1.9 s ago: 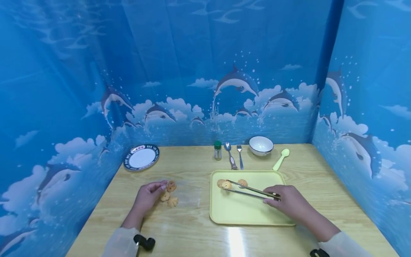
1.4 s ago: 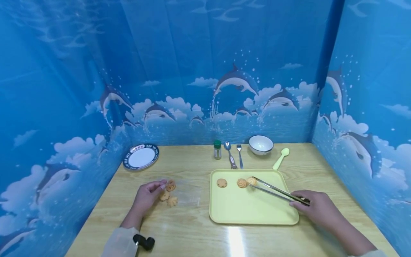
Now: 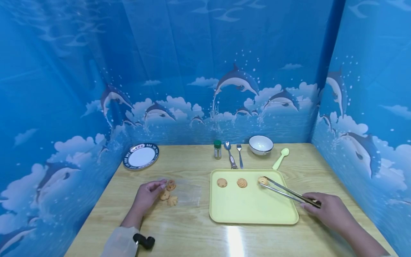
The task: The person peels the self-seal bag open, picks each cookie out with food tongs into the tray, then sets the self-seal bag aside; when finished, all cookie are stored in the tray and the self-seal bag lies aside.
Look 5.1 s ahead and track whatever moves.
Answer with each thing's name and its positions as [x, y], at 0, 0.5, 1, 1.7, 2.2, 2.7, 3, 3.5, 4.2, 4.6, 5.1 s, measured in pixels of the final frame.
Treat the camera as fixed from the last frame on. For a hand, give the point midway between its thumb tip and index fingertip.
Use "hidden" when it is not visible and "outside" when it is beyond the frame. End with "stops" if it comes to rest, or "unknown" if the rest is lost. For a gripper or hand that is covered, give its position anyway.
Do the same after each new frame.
metal food tongs: [290, 193] [290, 194] [274, 191] [232, 194] [213, 195] [198, 196] [195, 196] [194, 197] [198, 196] [204, 193] [216, 190]
flower-shaped cookie: [172, 201] [172, 201] [172, 201] [172, 201] [172, 201] [172, 201] [172, 201] [172, 201] [176, 199] [180, 195] [190, 190]
right hand: [301, 201] [300, 201] [285, 197] [243, 197] [222, 196] [211, 196] [207, 197] [205, 198] [209, 197] [215, 194] [226, 193]

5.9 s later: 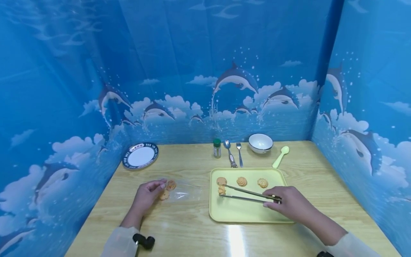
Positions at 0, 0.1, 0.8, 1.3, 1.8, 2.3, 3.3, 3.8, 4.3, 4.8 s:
metal food tongs: [251, 196] [254, 198] [255, 201] [256, 201] [251, 201] [224, 196] [194, 187] [190, 186] [194, 187] [203, 192]
flower-shaped cookie: [222, 191] [224, 192] [225, 196] [220, 201] stops
oval cookie with dark spots: [171, 185] [171, 185] [171, 185] [171, 185] [171, 185] [171, 185] [171, 185] [171, 185] [170, 187] [179, 191]
right hand: [262, 200] [264, 202] [266, 206] [266, 206] [261, 205] [235, 199] [205, 188] [201, 188] [204, 189] [214, 195]

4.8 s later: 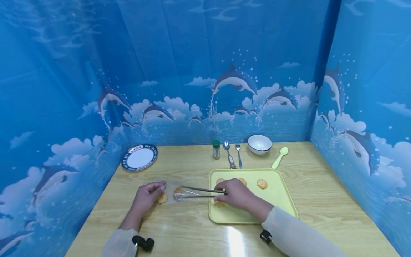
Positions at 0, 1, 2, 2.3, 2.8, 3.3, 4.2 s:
metal food tongs: [203, 193] [210, 196] [207, 197] [213, 195] [238, 192] [266, 196] [276, 204]
oval cookie with dark spots: [179, 193] [184, 196] [182, 196] [188, 192] [212, 187] [235, 189] [246, 197]
right hand: [213, 196] [220, 200] [217, 201] [223, 199] [249, 197] [276, 201] [289, 209]

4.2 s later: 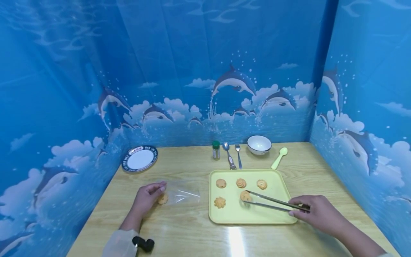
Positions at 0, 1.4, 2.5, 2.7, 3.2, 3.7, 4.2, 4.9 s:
metal food tongs: [275, 204] [275, 205] [275, 205] [275, 205] [275, 205] [252, 198] [226, 192] [198, 195]
right hand: [288, 209] [287, 210] [287, 210] [287, 210] [287, 210] [266, 202] [237, 194] [209, 196]

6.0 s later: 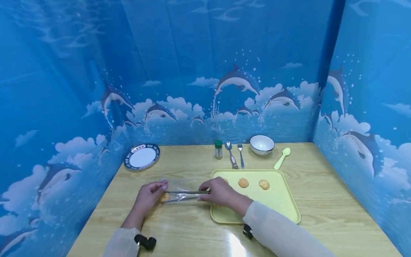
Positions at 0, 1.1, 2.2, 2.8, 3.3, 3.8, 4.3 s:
metal food tongs: [187, 195] [251, 196] [299, 205] [301, 206] [303, 196] [317, 184] [312, 182]
round golden cookie: [165, 197] [222, 190] [265, 195] [267, 200] stops
right hand: [197, 196] [262, 200] [312, 212] [313, 214] [314, 204] [329, 191] [324, 193]

